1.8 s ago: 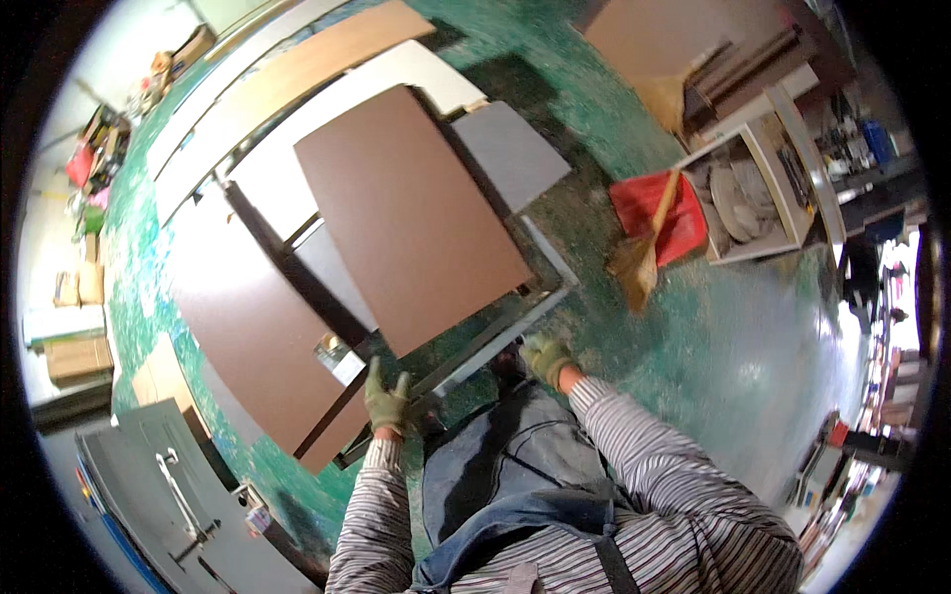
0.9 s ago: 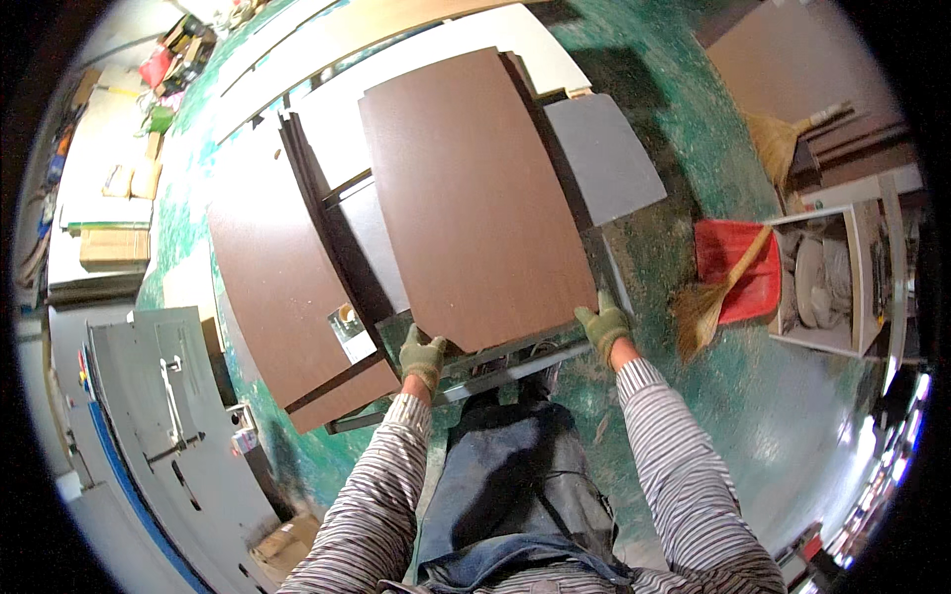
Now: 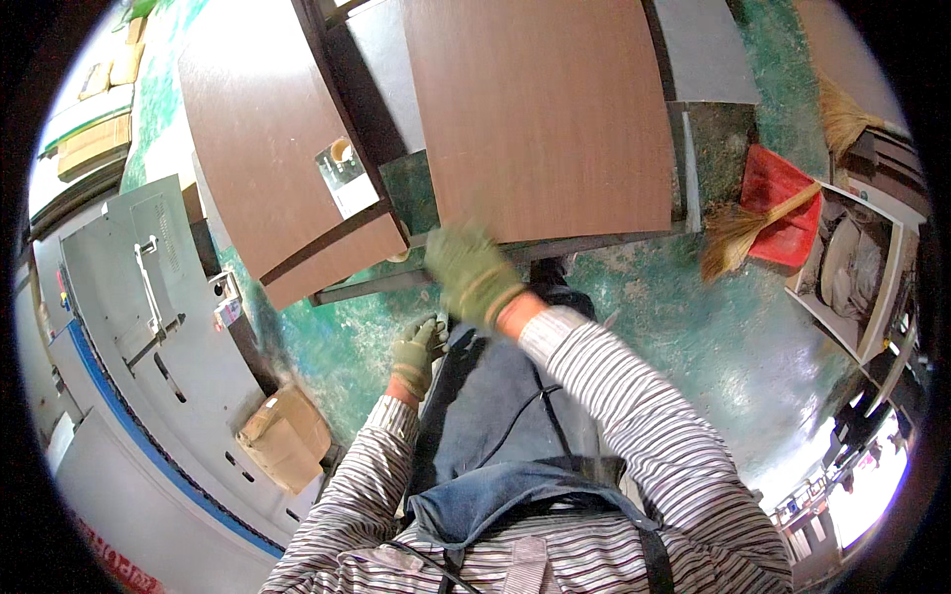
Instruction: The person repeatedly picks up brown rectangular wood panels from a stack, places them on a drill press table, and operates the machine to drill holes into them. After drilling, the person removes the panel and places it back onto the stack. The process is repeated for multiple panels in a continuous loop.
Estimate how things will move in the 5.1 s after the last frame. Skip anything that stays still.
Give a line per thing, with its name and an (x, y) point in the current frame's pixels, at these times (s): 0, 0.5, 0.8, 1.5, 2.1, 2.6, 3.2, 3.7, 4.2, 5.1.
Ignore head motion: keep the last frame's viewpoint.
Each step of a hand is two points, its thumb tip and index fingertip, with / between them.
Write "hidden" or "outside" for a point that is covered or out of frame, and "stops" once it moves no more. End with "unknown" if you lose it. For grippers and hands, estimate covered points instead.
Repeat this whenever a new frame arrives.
brown rectangular wood panel: (538, 97) (538, 97) (538, 58) (536, 89) (777, 116) (757, 149) (462, 103) (388, 161) (439, 129) (345, 127)
left hand: (431, 323)/(434, 316) (438, 258)/(431, 246) (449, 220)/(447, 218) (497, 327)/(493, 317) (598, 209)/(575, 176) (660, 177)/(659, 144) (509, 301)/(501, 271) (443, 290)/(450, 281) (255, 210)/(235, 204) (274, 188)/(240, 183)
right hand: (451, 280)/(448, 244) (573, 263)/(584, 225) (642, 214)/(667, 188) (624, 313)/(637, 261) (723, 338)/(741, 310) (743, 378)/(756, 321) (716, 213)/(692, 201) (610, 117)/(623, 115) (608, 116)/(595, 135) (320, 234)/(309, 182)

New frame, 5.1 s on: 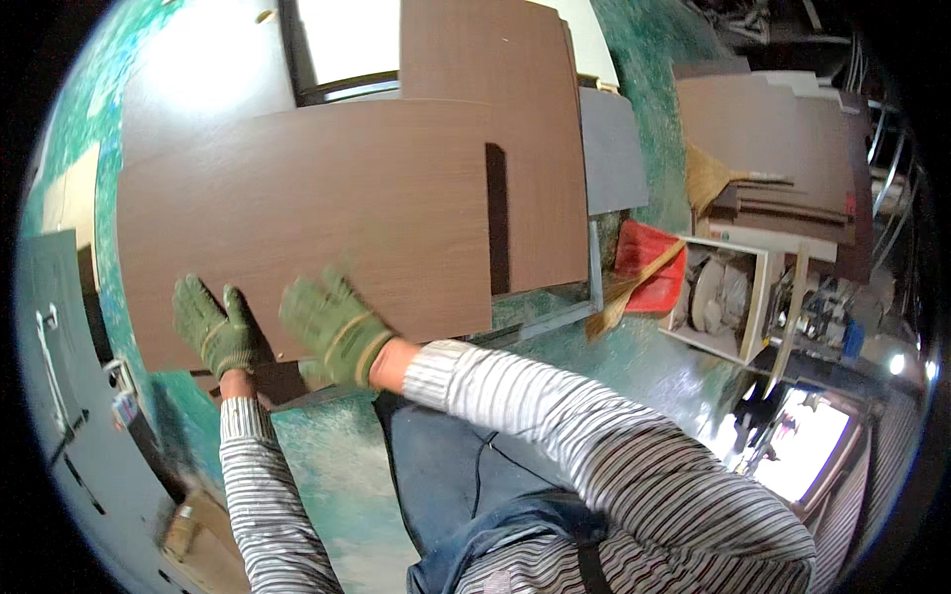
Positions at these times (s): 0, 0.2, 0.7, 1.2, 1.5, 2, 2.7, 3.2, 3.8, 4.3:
brown rectangular wood panel: (312, 230) (310, 230) (304, 230) (308, 234) (306, 226) (306, 235) (290, 251) (268, 263) (224, 265) (228, 280)
right hand: (309, 351)/(294, 294) (390, 327)/(379, 267) (402, 339)/(386, 281) (492, 128)/(514, 89) (323, 404)/(307, 364) (497, 379)/(483, 340) (496, 249)/(512, 223) (409, 247)/(429, 193) (226, 350)/(204, 307) (255, 468)/(231, 454)

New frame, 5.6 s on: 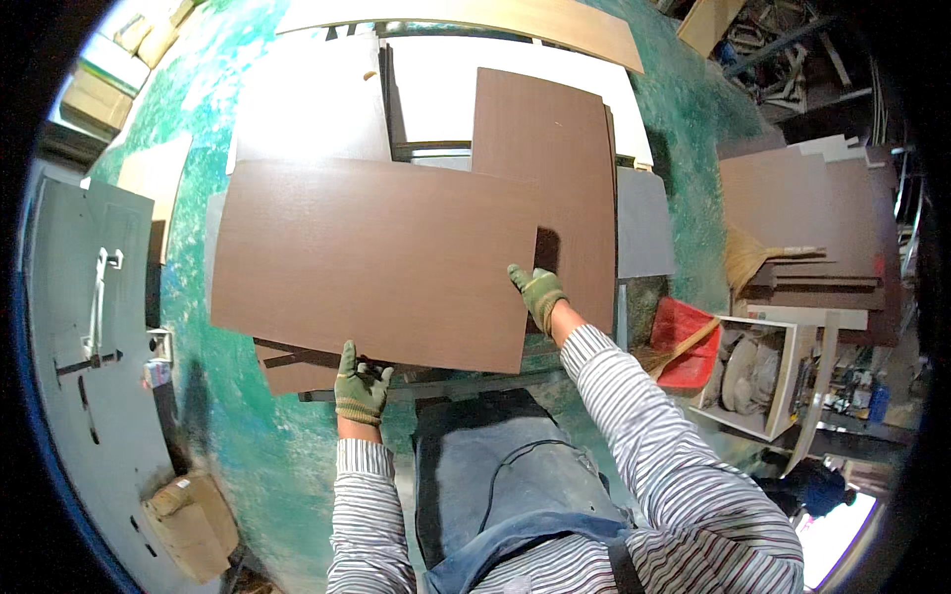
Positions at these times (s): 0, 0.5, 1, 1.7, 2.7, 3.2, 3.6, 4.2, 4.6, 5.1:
brown rectangular wood panel: (374, 264) (474, 326) (723, 403) (615, 554) (784, 471) (811, 456) (830, 434) (806, 427) (799, 442) (812, 438)
left hand: (350, 345)/(363, 345) (430, 414)/(422, 383) (560, 513)/(574, 469) (737, 551)/(756, 511) (792, 387)/(786, 381) (837, 377)/(819, 384) (849, 366)/(836, 392) (817, 362)/(808, 358) (809, 388)/(805, 377) (813, 414)/(821, 403)
right hand: (510, 268)/(530, 274) (629, 350)/(620, 347) (742, 536)/(744, 500) outside/(635, 584) (726, 555)/(716, 557) (740, 542)/(730, 545) (759, 522)/(751, 521) (764, 505)/(754, 508) (752, 518)/(746, 519) (759, 513)/(752, 514)

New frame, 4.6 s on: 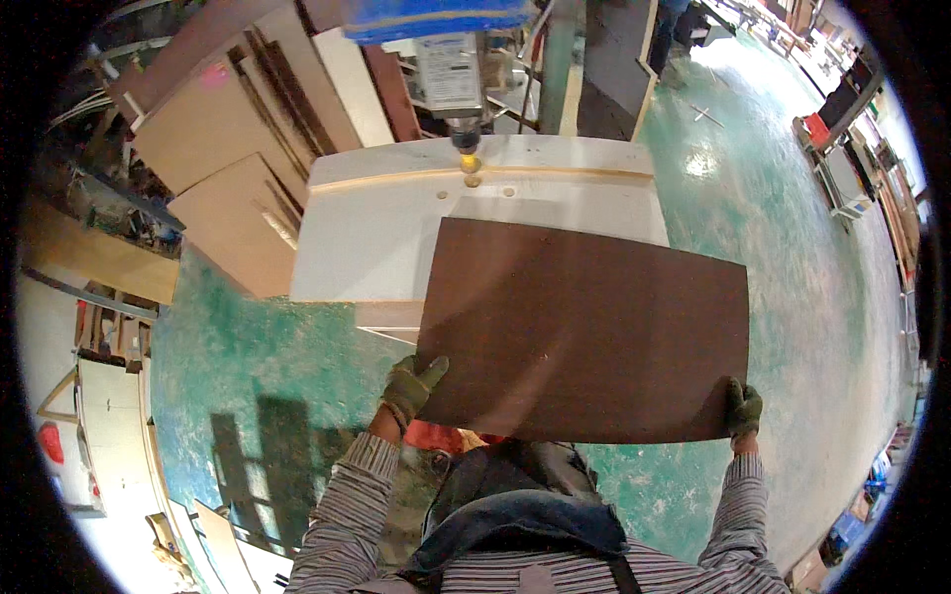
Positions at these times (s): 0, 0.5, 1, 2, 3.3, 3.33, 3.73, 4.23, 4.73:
brown rectangular wood panel: (587, 330) (587, 276) (570, 248) (574, 244) (568, 245) (564, 245) (561, 244) (551, 243) (547, 256)
drill press feed lever with black knob: (536, 27) (536, 27) hidden hidden (574, 11) (573, 13) (554, 39) (546, 102) (538, 110)
left hand: (443, 363)/(427, 354) (514, 295)/(489, 253) (505, 271)/(475, 232) (505, 266)/(470, 228) (508, 261)/(472, 224) (505, 261)/(469, 225) stops
right hand: (732, 382)/(728, 388) (737, 316)/(734, 326) (728, 282)/(724, 293) (723, 270)/(728, 272) (579, 7)/(582, 5) (576, 11)/(580, 7) (564, 47)/(562, 44) (550, 130)/(547, 136) (541, 121)/(546, 126)

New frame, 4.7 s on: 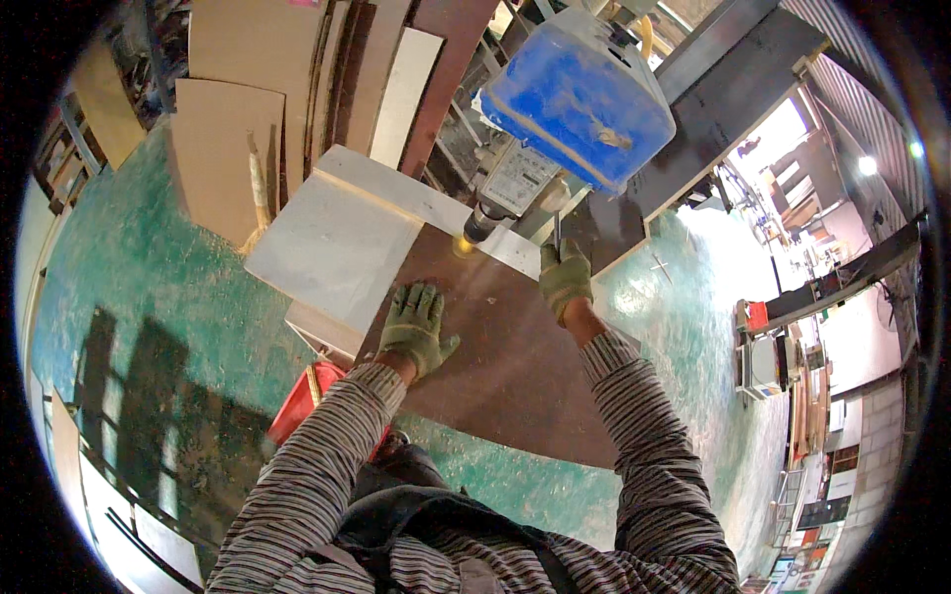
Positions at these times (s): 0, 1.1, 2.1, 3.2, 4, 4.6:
brown rectangular wood panel: (498, 353) (522, 354) (396, 305) (381, 289) (383, 287) (368, 287)
drill press feed lever with black knob: (557, 235) (633, 176) stops
left hand: (458, 338)/(441, 293) (457, 339)/(444, 293) (439, 332)/(424, 291) unknown
right hand: (552, 242)/(552, 247) (660, 305)/(677, 284) (502, 416)/(494, 418) (431, 388)/(418, 394) (439, 391)/(427, 399) (650, 162)/(651, 153)

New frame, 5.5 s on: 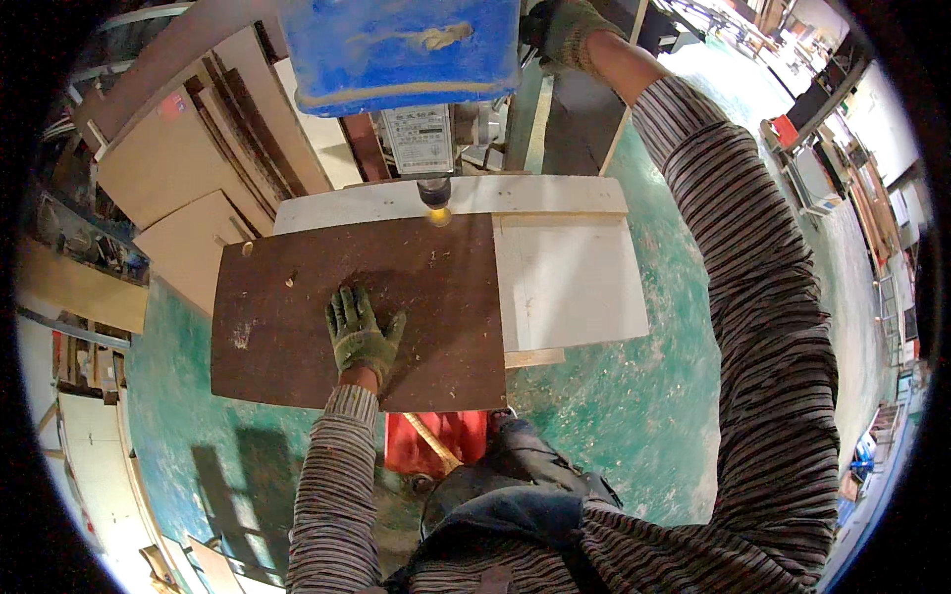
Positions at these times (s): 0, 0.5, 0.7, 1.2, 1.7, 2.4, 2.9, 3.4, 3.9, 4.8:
brown rectangular wood panel: (364, 312) (353, 321) (354, 316) (348, 318) (350, 317) (359, 319) (366, 317) (360, 371) outside outside
drill press feed lever with black knob: (528, 52) (542, 104) (521, 145) (524, 158) (517, 159) (522, 106) (526, 63) (526, 63) hidden hidden
left hand: (399, 316)/(356, 285) (405, 313)/(361, 282) (403, 313)/(358, 283) (402, 312)/(360, 281) (401, 313)/(363, 285) (401, 312)/(362, 283) (352, 384)/(314, 387) (389, 431)/(394, 411) outside outside
right hand: (543, 47)/(543, 41) (578, 54)/(559, 68) (535, 133)/(531, 153) (524, 178)/(530, 183) (514, 185)/(522, 176) (554, 138)/(551, 107) (470, 336)/(463, 296) (475, 392)/(468, 347) (528, 545)/(501, 532) outside

